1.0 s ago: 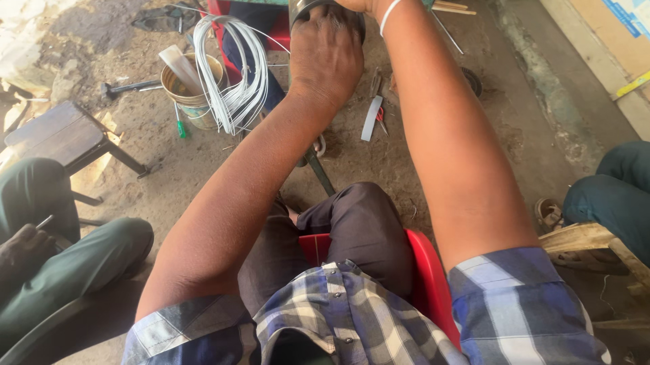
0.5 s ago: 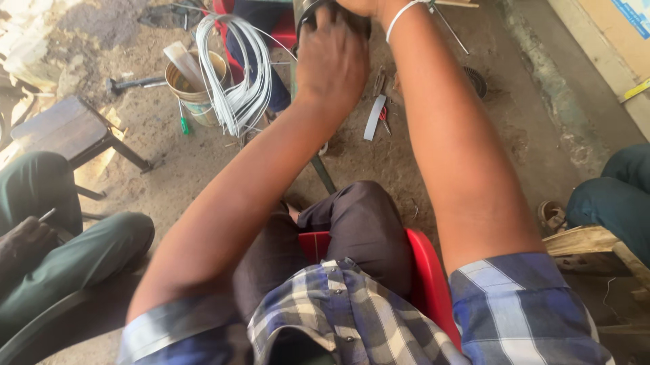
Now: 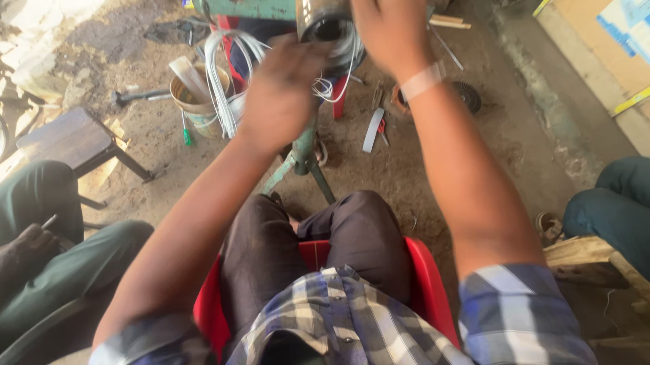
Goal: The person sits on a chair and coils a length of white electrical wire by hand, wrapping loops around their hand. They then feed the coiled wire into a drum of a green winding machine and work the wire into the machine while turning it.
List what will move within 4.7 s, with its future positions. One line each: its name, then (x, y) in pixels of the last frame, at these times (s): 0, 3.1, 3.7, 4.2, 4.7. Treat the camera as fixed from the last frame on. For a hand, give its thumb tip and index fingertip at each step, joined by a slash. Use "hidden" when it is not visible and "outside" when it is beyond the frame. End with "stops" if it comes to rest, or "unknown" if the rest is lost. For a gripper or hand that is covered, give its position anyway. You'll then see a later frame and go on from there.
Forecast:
rusty cylindrical motor housing: (327, 16) (320, 6) (318, 17) (323, 14) outside
left hand: (313, 74)/(317, 52) (338, 59)/(337, 46) (327, 59)/(324, 56) (330, 65)/(327, 62) (331, 115)/(338, 76)

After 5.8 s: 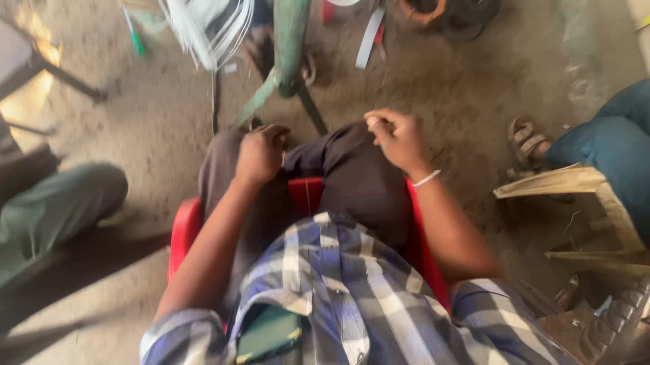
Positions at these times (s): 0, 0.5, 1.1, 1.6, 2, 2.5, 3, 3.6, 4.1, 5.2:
short wooden strip: hidden hidden hidden (300, 100) (339, 128) (348, 158) (337, 158) (305, 144) (322, 130) outside
left hand: (283, 138)/(290, 129) (303, 167)/(302, 168) (308, 163)/(307, 166) (259, 100)/(253, 105) (310, 141)/(309, 148) (320, 174)/(318, 164) (315, 169)/(309, 173) (306, 156)/(301, 147) (307, 112)/(306, 116) outside
right hand: (375, 116)/(371, 115) (347, 139)/(347, 134) (350, 138)/(349, 132) (355, 126)/(348, 117) (378, 117)/(372, 113) (326, 161)/(326, 158) (320, 167)/(320, 162) (323, 162)/(321, 159) (346, 155)/(338, 134) outside

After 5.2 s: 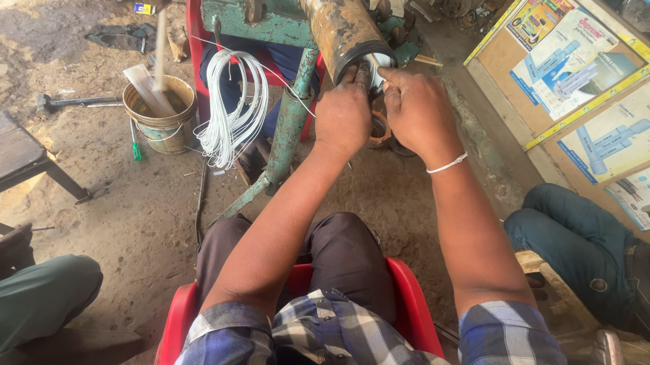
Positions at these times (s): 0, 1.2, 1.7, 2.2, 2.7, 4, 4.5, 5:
rusty cylindrical motor housing: (343, 32) (343, 32) (344, 43) (337, 47) (339, 34) (347, 53) stops
short wooden strip: (378, 69) (373, 73) (362, 58) hidden hidden hidden hidden hidden
long wooden strip: hidden hidden hidden hidden hidden (492, 60) (398, 166) (430, 208)
left hand: (359, 100)/(361, 65) (352, 102)/(355, 68) (349, 98)/(353, 66) (342, 99)/(345, 63) (364, 77)/(358, 70) (337, 75)/(336, 73) (372, 125)/(370, 117) (361, 111)/(358, 85)
right hand: (389, 87)/(380, 70) (384, 96)/(385, 84) (364, 65)/(394, 35) (352, 58)/(375, 38) (454, 45)/(452, 44) (537, 85)/(532, 87) (453, 213)/(450, 214) (395, 153)/(394, 114)

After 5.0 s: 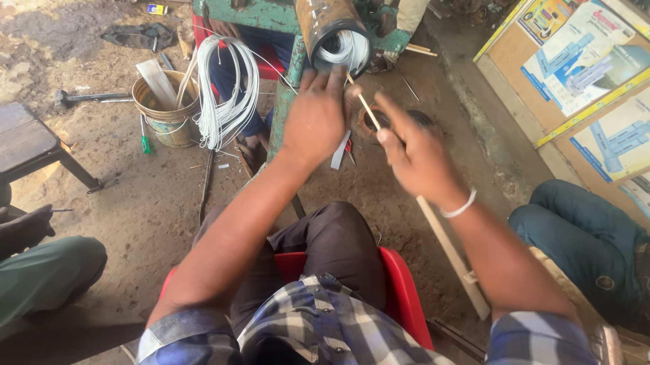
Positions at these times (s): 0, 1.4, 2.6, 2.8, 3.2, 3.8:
long wooden strip: (416, 193) (413, 165) (413, 170) (421, 159) (427, 150) (421, 148)
left hand: (350, 94)/(346, 67) (347, 79)/(345, 44) (348, 79)/(344, 41) (349, 79)/(344, 40) (352, 73)/(341, 40) (359, 71)/(345, 32)
right hand: (381, 135)/(381, 96) (379, 83)/(363, 57) (373, 90)/(367, 61) (374, 87)/(368, 59) (379, 80)/(368, 56) (370, 66)/(368, 58)

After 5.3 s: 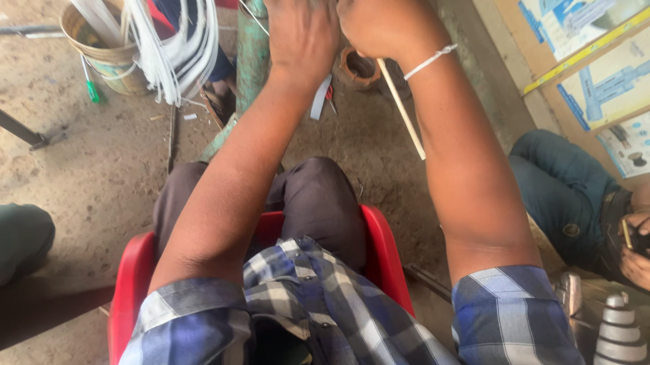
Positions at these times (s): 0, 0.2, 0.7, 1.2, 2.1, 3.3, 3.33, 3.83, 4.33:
long wooden strip: (384, 71) (354, 52) (246, 32) (319, 105) (368, 172) (452, 206) (456, 202) (443, 200) (355, 169)
left hand: (324, 14)/(323, 3) (321, 23)/outside (318, 43)/outside (331, 53)/outside (292, 109)/(295, 101) (432, 320)/(460, 296) (431, 320)/(458, 297) (431, 318)/(452, 299) (303, 145)/(303, 135)
right hand: (345, 1)/(355, 20) outside outside (322, 42)/(319, 7) (343, 163)/(340, 136) (315, 147)/(314, 123) (315, 147)/(313, 123) (312, 152)/(308, 132) (324, 170)/(295, 151)

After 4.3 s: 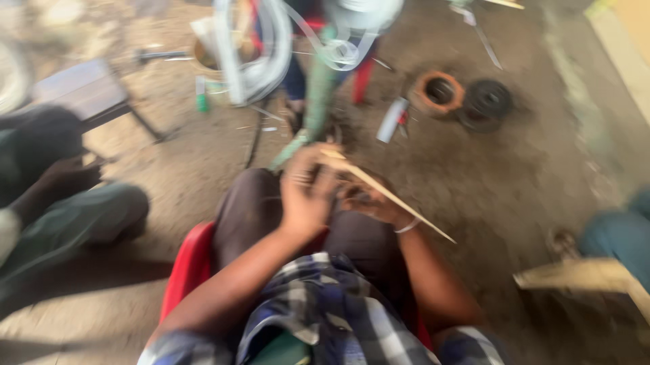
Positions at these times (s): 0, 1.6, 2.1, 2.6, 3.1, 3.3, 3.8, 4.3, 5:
rusty cylindrical motor housing: (364, 8) (364, 8) (364, 8) (364, 8) (364, 8) (364, 8) (364, 8) (364, 8) outside
long wooden strip: (386, 195) (381, 197) (375, 198) (447, 163) (384, 98) (378, 104) (395, 95) (345, 119) (319, 110)
left hand: (337, 164)/(338, 155) outside (310, 10)/outside (308, 24)/outside (299, 19)/outside (295, 22)/outside (297, 27)/outside (310, 19)/outside outside
right hand: (363, 193)/(339, 170) (354, 172)/(341, 160) (346, 178)/(336, 167) (418, 114)/(406, 83) (353, 23)/outside (347, 26)/outside (355, 7)/outside (326, 17)/outside (316, 11)/(326, 13)

